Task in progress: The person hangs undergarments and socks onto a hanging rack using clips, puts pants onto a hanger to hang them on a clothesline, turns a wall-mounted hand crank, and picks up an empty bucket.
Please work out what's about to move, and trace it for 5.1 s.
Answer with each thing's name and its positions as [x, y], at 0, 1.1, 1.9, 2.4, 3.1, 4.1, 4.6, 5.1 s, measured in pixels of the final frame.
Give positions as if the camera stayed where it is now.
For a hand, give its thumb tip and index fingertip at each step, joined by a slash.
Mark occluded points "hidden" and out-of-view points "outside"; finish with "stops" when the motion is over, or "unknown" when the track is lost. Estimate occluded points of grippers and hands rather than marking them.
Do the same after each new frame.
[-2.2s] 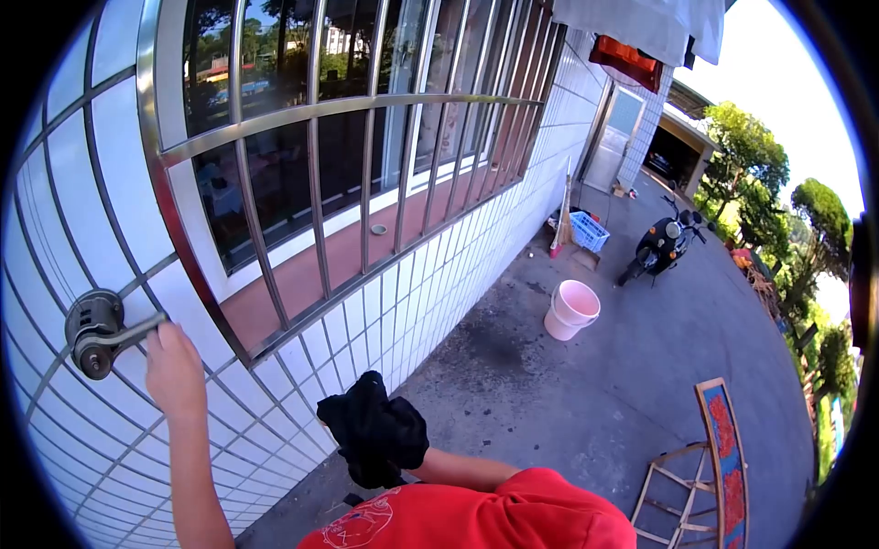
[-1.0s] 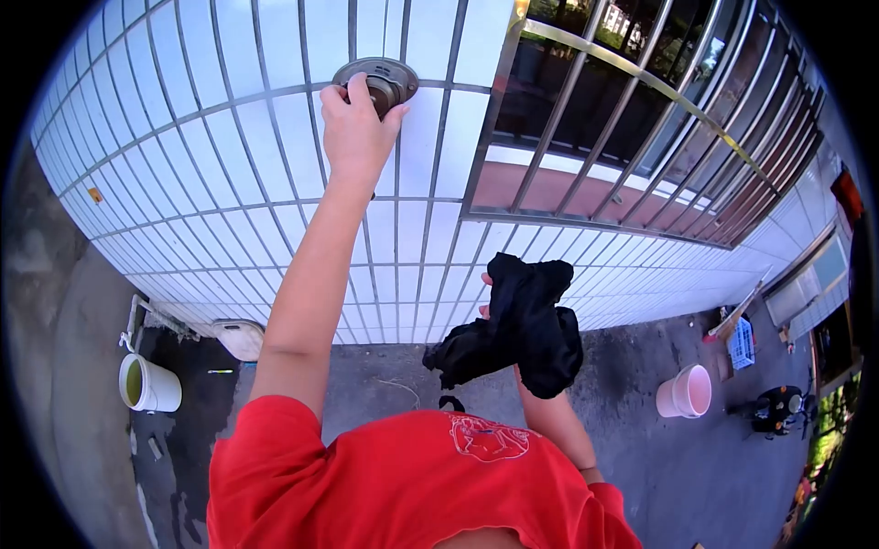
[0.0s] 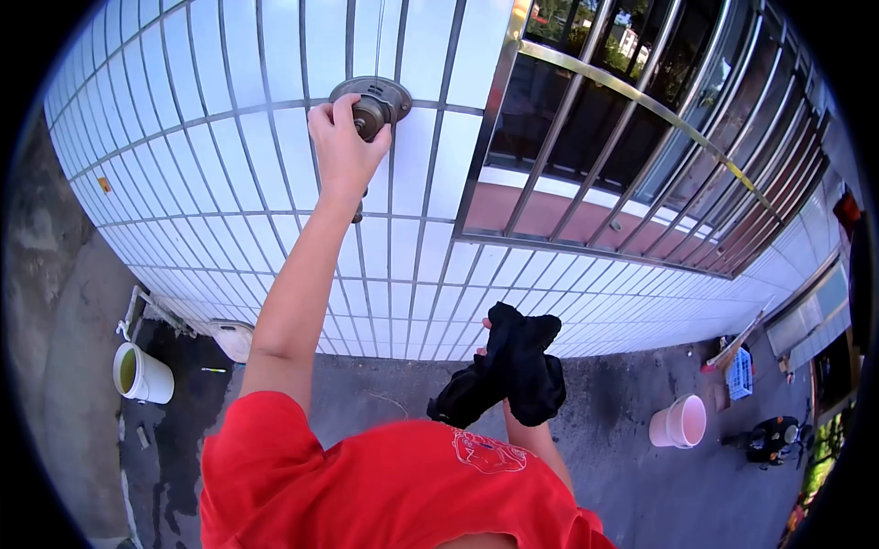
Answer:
metal hand crank: [367, 121] [381, 162] [351, 84] [395, 151] [377, 165] [362, 92] [405, 114] [370, 164]
black pants: [508, 365] [460, 306] [471, 349] [458, 342] [440, 345] [445, 354] [437, 359] [430, 375]
left hand: [383, 129]/[357, 95] [390, 215]/[393, 207] [360, 35]/[352, 30] [428, 200]/[426, 185] [388, 214]/[386, 200] [365, 40]/[365, 39] [465, 133]/[462, 121] [376, 215]/[372, 210]
right hand: [479, 349]/[494, 313] [456, 260]/[456, 243] [453, 326]/[465, 302] [449, 336]/[458, 317] [427, 323]/[437, 308] [431, 347]/[440, 335] [426, 341]/[433, 332] [423, 361]/[431, 353]

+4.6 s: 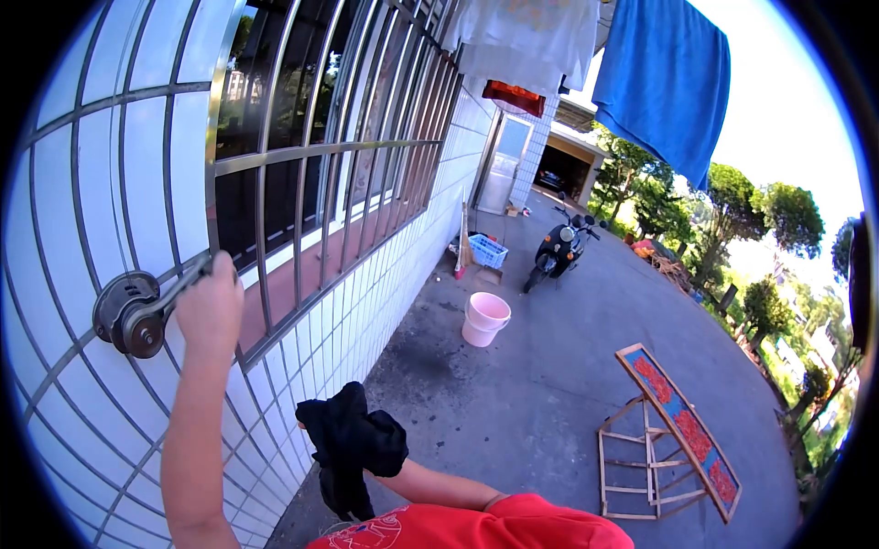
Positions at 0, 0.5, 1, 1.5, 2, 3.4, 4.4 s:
metal hand crank: [173, 295] [165, 365] [113, 360] [164, 240] [179, 324] [174, 318] [129, 330]
black pants: [350, 442] [360, 454] [370, 461] [381, 462] [367, 460] [304, 417] [303, 415]
left hand: [228, 278]/[221, 269] [206, 402]/[202, 400] [94, 394]/[90, 388] [175, 232]/[159, 229] [240, 328]/[230, 326] [246, 312]/[227, 309] [104, 265]/[101, 275]
right hand: [332, 441]/[325, 433] [347, 452]/[342, 444] [358, 459]/[353, 452] [362, 462]/[357, 457] [356, 459]/[354, 456] [269, 403]/[259, 387] [321, 425]/[326, 420]

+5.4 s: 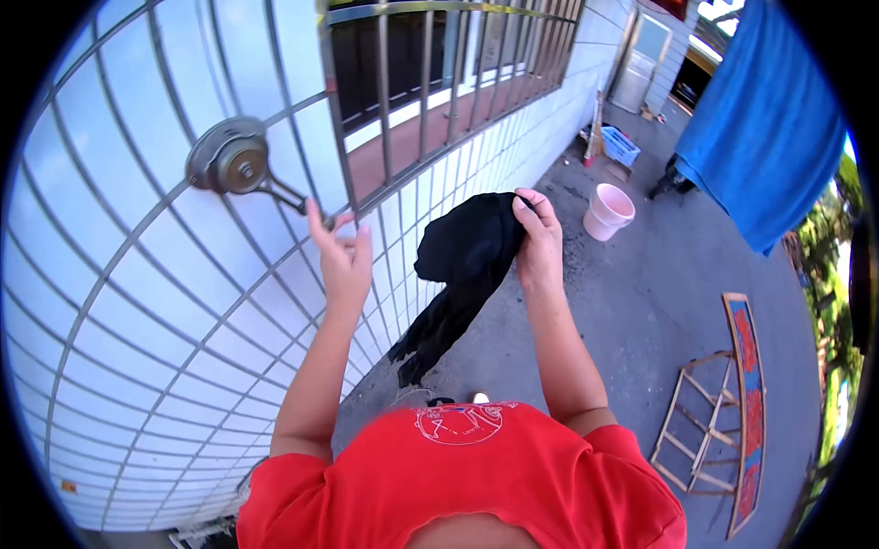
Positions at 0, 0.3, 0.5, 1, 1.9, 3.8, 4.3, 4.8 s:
metal hand crank: [279, 191] [268, 175] stops
black pants: [464, 261] [516, 298] [581, 315] [730, 337] [770, 283] [747, 169] [739, 170] [730, 170]
left hand: [365, 228]/[314, 204] [493, 295]/[512, 303] [554, 286]/[556, 288] [738, 315]/[747, 308] [763, 257]/[768, 256] [746, 135]/[741, 139] unknown
right hand: [517, 202]/[518, 193] [564, 265]/[566, 253] [631, 312]/[634, 292] [730, 367]/[738, 351] [782, 309]/[783, 306] [759, 157]/[757, 151] unknown

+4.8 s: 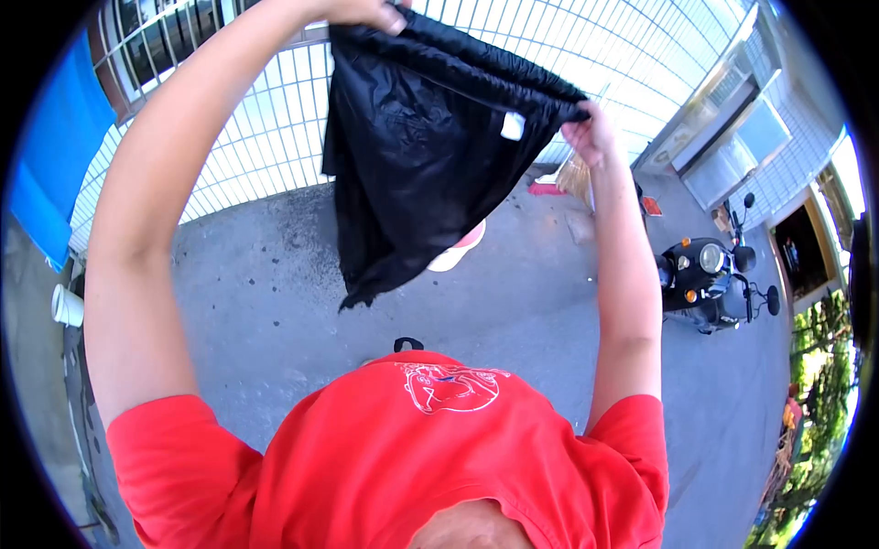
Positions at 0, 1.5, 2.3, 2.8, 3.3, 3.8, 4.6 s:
black pants: [419, 151] [437, 161] [435, 127] [422, 80] [458, 54] outside outside
left hand: outside [359, 44]/[356, 32] outside unknown
right hand: [581, 102]/[573, 106] [586, 97]/[581, 91] [590, 97]/[576, 80] [636, 19]/[621, 6] unknown

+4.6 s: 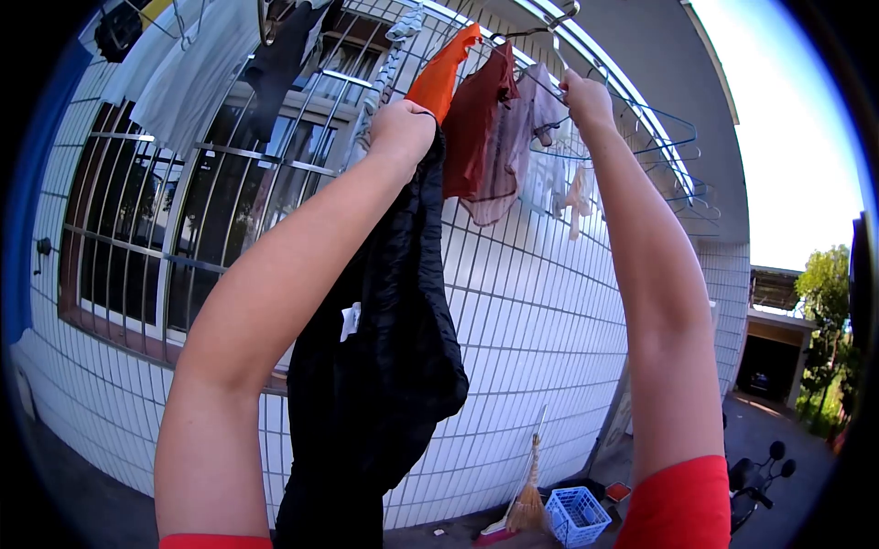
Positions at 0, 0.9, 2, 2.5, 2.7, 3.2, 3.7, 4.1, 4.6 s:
black pants: [378, 350] [405, 384] [483, 422] [464, 423] [477, 434] [463, 426] [487, 408] [547, 311] [545, 214]
silver metal hanger: [549, 48] [525, 362] [599, 363] [562, 346] [544, 339] [502, 276] [517, 250] [609, 139] [562, 60]
left hand: [420, 121]/[429, 118] [447, 235]/[439, 230] [544, 284]/[530, 273] [474, 269]/[457, 260] [420, 273]/[411, 267] [413, 268]/[387, 264] [451, 239]/[433, 219] [405, 359]/[392, 353] [527, 302]/[534, 243]
right hand: [566, 78]/[560, 92] [594, 450]/[578, 465] [549, 479]/[561, 451] [548, 456]/[555, 449] [612, 418]/[615, 423] [591, 354]/[592, 349] [608, 308]/[619, 298] [671, 201]/[680, 204] [599, 98]/[617, 93]

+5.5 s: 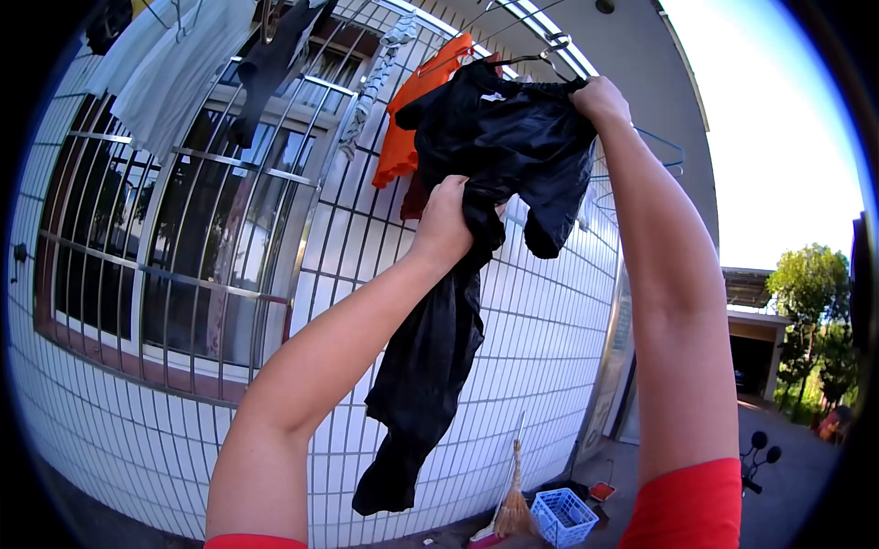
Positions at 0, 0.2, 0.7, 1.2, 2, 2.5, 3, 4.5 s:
black pants: [488, 199] [486, 206] [473, 224] [469, 375] [570, 441] [561, 461] [529, 418] [510, 366]
silver metal hanger: [530, 66] [527, 72] [504, 85] hidden hidden hidden hidden hidden
left hand: [487, 203]/[474, 180] [477, 215]/[476, 195] [438, 244]/[462, 221] [404, 365]/[384, 325] [459, 540]/outside [413, 523]/[436, 525] [398, 546]/[419, 543] [396, 512]/[406, 526]
right hand: [585, 96]/[587, 90] [580, 97]/[583, 89] [550, 101]/[563, 91] [446, 476]/[490, 428] outside/[478, 524] outside [493, 543]/[474, 536] [415, 514]/[411, 513]

